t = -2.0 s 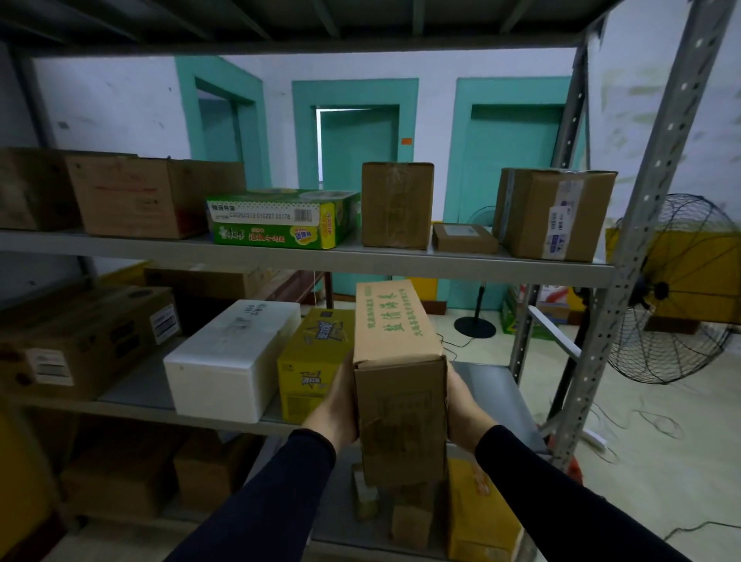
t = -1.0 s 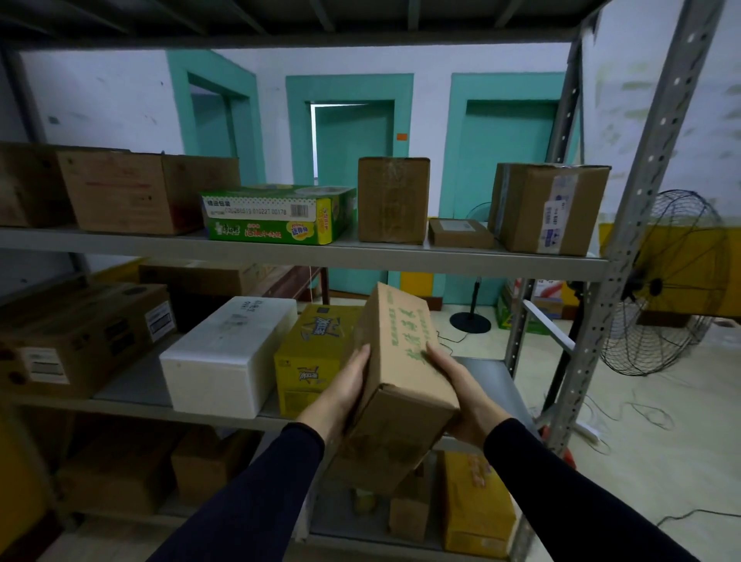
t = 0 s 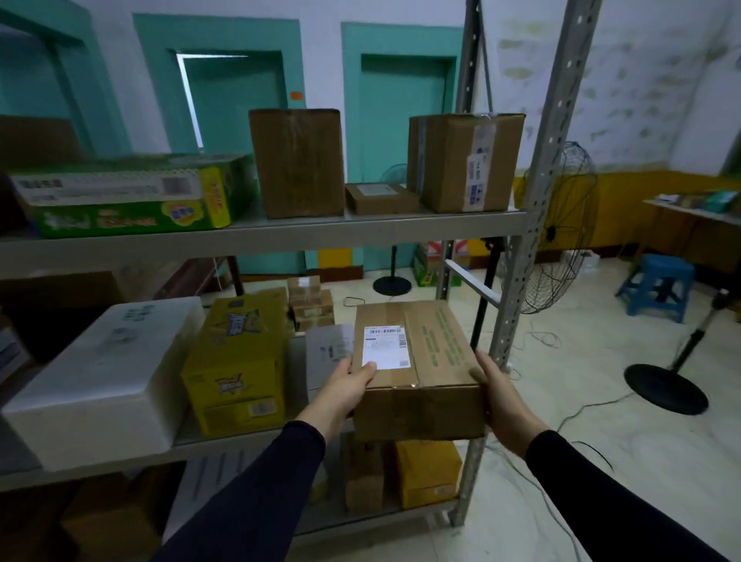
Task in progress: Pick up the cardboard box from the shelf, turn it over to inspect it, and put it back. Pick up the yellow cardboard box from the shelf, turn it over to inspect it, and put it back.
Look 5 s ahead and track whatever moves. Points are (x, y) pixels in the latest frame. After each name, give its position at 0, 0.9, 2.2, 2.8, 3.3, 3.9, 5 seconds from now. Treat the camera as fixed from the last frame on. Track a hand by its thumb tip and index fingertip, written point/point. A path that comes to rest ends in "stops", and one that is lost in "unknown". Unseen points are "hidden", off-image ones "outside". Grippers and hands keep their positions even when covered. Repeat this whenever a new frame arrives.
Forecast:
brown cardboard box with green print: (415, 369) (427, 370) (423, 351) stops
yellow tea carton with orange logo: (427, 472) (427, 472) (427, 472) (427, 472) (427, 472) (437, 474) (450, 529)
left hand: (373, 362)/(367, 355) (414, 350)/(411, 347) (415, 340)/(400, 338) (414, 424)/(418, 427) (414, 465)/(398, 464) (411, 476)/(412, 477) (405, 515)/(425, 509)
right hand: (475, 348)/(452, 357) (460, 351)/(461, 352) (459, 340)/(462, 338) (453, 415)/(458, 415) (450, 450)/(456, 442) (463, 464)/(460, 463) (480, 502)/(464, 511)

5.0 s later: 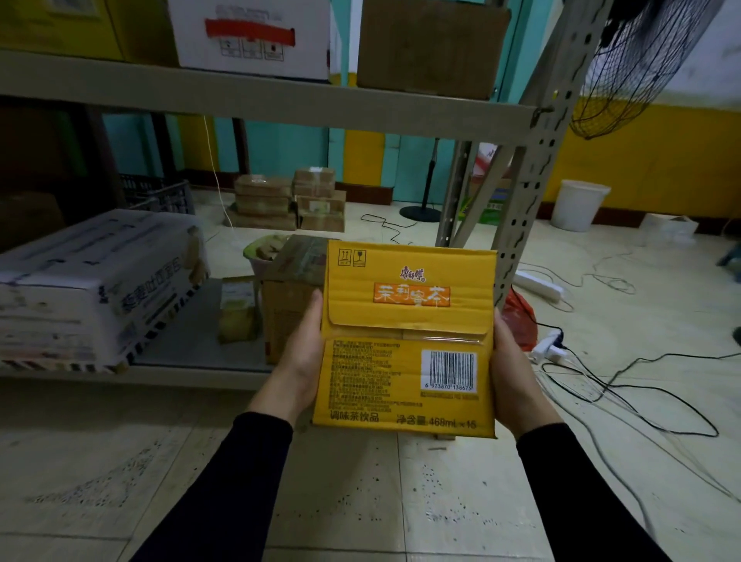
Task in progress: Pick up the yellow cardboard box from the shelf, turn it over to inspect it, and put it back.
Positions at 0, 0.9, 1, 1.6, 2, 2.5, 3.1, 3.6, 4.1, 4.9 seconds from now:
yellow tea carton with orange logo: (408, 338) (402, 353) (400, 356) (397, 368) (415, 355) (415, 311) (426, 318) (416, 318) (399, 337) (409, 306)
left hand: (318, 292)/(365, 303) (337, 346)/(352, 353) (335, 348)/(348, 344) (331, 373)/(335, 339) (316, 311)/(341, 328) (349, 301)/(352, 299) (361, 348)/(355, 304) (347, 346)/(342, 291) (322, 296)/(342, 320) (352, 341)/(347, 304)
right hand: (487, 304)/(446, 319) (474, 357)/(456, 371) (474, 357)/(459, 369) (479, 335)/(446, 338) (491, 322)/(458, 314) (511, 307)/(464, 327) (495, 316)/(467, 315) (472, 316)/(466, 303) (454, 349)/(452, 317) (463, 347)/(456, 335)

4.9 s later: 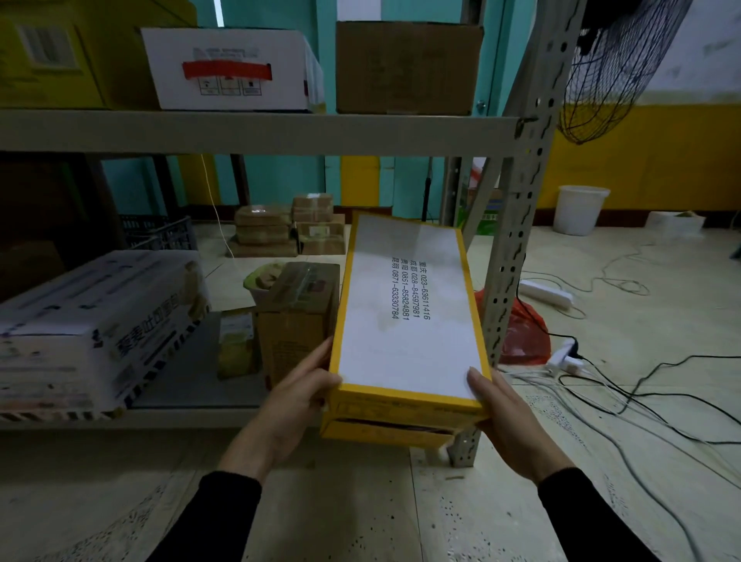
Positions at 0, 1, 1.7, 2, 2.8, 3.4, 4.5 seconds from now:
yellow tea carton with orange logo: (405, 330) (387, 300) (399, 286) (410, 293) (424, 328) (427, 360) (388, 436)
left hand: (346, 372)/(339, 332) (283, 341)/(290, 331) (314, 300)/(325, 281) (339, 316)/(337, 288) (363, 394)/(342, 339) (371, 445)/(343, 361) (311, 441)/(319, 421)
right hand: (466, 369)/(458, 357) (466, 340)/(456, 338) (459, 309)/(460, 298) (472, 320)/(482, 307) (475, 430)/(488, 375) (473, 409)/(477, 381) (464, 407)/(450, 397)

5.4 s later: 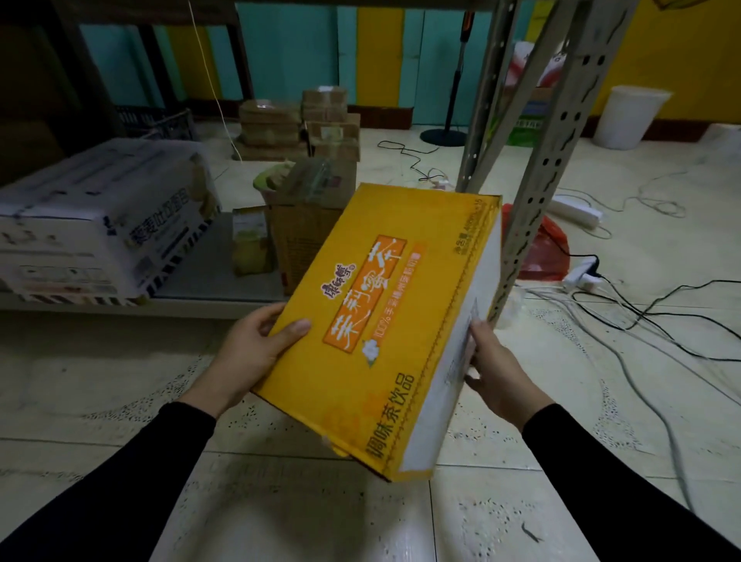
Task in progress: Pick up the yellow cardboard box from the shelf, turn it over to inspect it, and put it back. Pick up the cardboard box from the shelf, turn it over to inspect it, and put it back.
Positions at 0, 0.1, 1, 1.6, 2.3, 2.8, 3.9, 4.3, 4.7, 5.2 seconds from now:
yellow tea carton with orange logo: (386, 324) (388, 323) (392, 321) (414, 291) (392, 254) (399, 235) (415, 241) (415, 236) (423, 234) (423, 234)
brown cardboard box with red print: (308, 214) (308, 214) (308, 214) (308, 214) (308, 214) (308, 214) (308, 214) (308, 214) (308, 214) (293, 212)
left hand: (309, 318)/(300, 301) (312, 313)/(304, 295) (329, 311)/(309, 279) (298, 289)/(295, 293) (289, 255)/(297, 263) (326, 234)/(334, 259) (370, 216)/(368, 209) (374, 207)/(370, 214) (312, 174)/(312, 200) (279, 177)/(292, 195)
right hand: (472, 311)/(460, 313) (470, 303)/(454, 312) (461, 318)/(440, 326) (490, 276)/(483, 272) (502, 227)/(503, 210) (468, 251)/(469, 225) (466, 216)/(468, 207) (465, 209)/(467, 199) (408, 179)/(410, 172) (320, 183)/(329, 203)

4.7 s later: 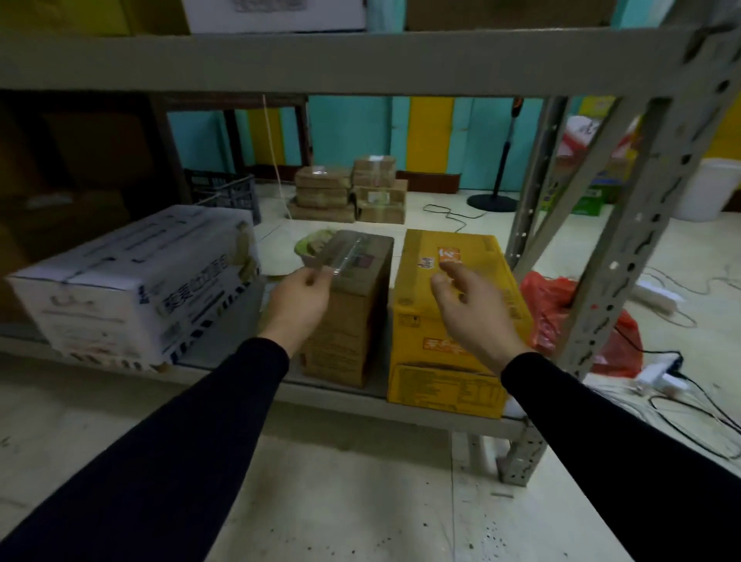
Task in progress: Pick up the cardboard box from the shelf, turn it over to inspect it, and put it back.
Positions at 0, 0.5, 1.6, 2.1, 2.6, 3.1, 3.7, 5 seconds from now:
brown cardboard box with red print: (347, 308) (302, 292) (144, 466) outside outside (127, 493) (128, 508) (69, 485)
left hand: (328, 262)/(327, 288) (302, 255)/(315, 270) (101, 315)/(192, 344) (74, 387)/(121, 444) (70, 384)/(122, 401) (119, 442)/(141, 413) (128, 503)/(158, 418) (101, 436)/(127, 401)
right hand: (432, 274)/(437, 262) (343, 262)/(352, 282) (295, 335)/(227, 349) (232, 390)/(180, 441) (269, 392)/(223, 412) (281, 399)/(248, 408) (284, 400)/(241, 419) (187, 440)/(211, 422)

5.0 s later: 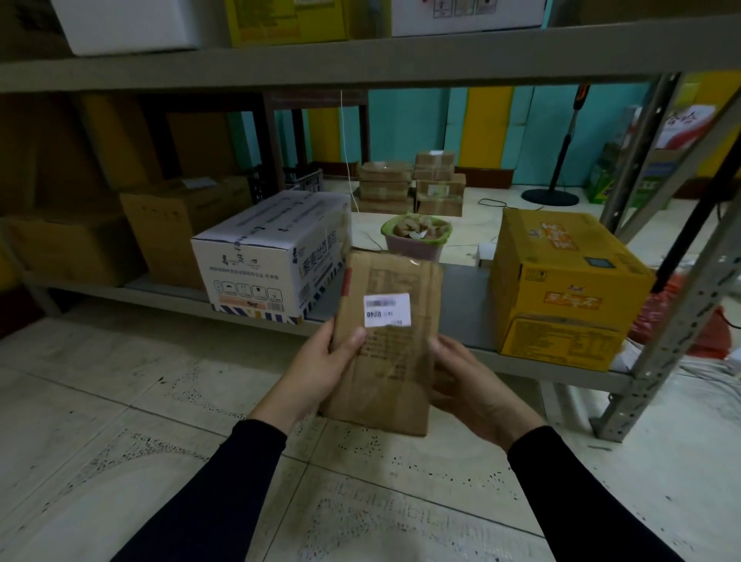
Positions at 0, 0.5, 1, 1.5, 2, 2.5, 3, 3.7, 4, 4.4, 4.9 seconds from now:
brown cardboard box with red print: (384, 342) (408, 330) (407, 313) (409, 311) (385, 299) (389, 294) (388, 290) (388, 331) (386, 349) (394, 337) (375, 331)
left hand: (367, 327)/(364, 310) (345, 363)/(364, 336) (362, 353)/(360, 320) (357, 341)/(356, 311) (307, 328)/(331, 323) (311, 307)/(348, 324) (310, 306)/(347, 324) (334, 328)/(333, 333) (369, 334)/(346, 318) (336, 319)/(331, 329) (320, 337)/(319, 341)
right hand: (420, 336)/(411, 336) (441, 337)/(421, 353) (417, 379)/(421, 332) (414, 363)/(419, 332) (438, 332)/(476, 332) (440, 337)/(457, 316) (443, 335)/(469, 312) (451, 348)/(457, 351) (420, 321)/(411, 332) (441, 339)/(430, 346) (452, 339)/(445, 334)

